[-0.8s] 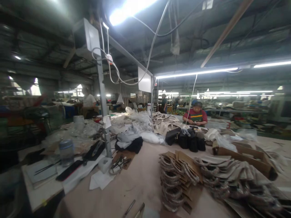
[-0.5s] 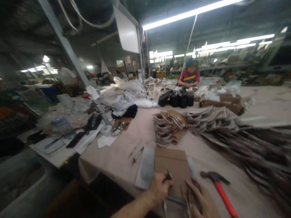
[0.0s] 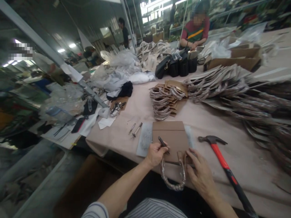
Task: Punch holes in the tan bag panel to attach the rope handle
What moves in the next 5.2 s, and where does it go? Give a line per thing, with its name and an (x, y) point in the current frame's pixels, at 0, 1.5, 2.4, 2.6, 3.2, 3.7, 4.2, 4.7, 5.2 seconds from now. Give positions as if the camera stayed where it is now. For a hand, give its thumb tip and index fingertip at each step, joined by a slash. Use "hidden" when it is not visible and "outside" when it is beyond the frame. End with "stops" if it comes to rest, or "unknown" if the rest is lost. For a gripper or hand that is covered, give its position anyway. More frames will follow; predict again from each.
flat dark metal punch: (163, 144) (163, 143) (163, 135) (165, 138) (164, 140) (161, 140) (164, 143) (166, 143) (167, 144)
left hand: (167, 148)/(168, 146) (169, 145)/(167, 145) (168, 137)/(167, 138) (170, 140)/(169, 141) (169, 144)/(168, 142) (167, 144)/(164, 142) (170, 147)/(168, 145) (170, 148)/(170, 146) (170, 148)/(171, 148)
right hand: (190, 164)/(186, 152) (175, 163)/(176, 156) (173, 153)/(174, 151) (171, 154)/(172, 160) (186, 147)/(184, 143) stops

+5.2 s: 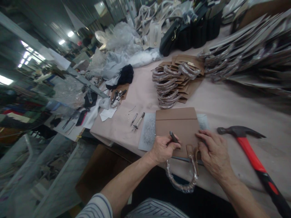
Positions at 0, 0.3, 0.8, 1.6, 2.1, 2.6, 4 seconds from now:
right hand: (201, 141)/(196, 135) (201, 141)/(196, 135) (201, 142)/(196, 135) (203, 148)/(199, 142) (202, 150)/(197, 143) (201, 153)/(198, 145) (201, 155)/(200, 146)

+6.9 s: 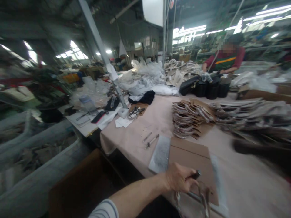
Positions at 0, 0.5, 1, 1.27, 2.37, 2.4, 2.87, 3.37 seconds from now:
flat dark metal punch: (195, 176) (195, 175) (195, 175) (171, 145) (138, 133) stops
slim round metal punch: (147, 137) (147, 137) (147, 137) (147, 137) (150, 135) (149, 135) (167, 140) (188, 168)

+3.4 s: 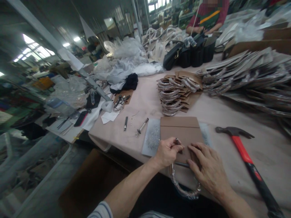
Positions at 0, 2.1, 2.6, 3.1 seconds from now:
slim round metal punch: (178, 143) (185, 150) (186, 147) (185, 151)
left hand: (181, 146)/(181, 147) (184, 152)/(187, 152) (186, 152)/(186, 151) (164, 140)/(166, 133)

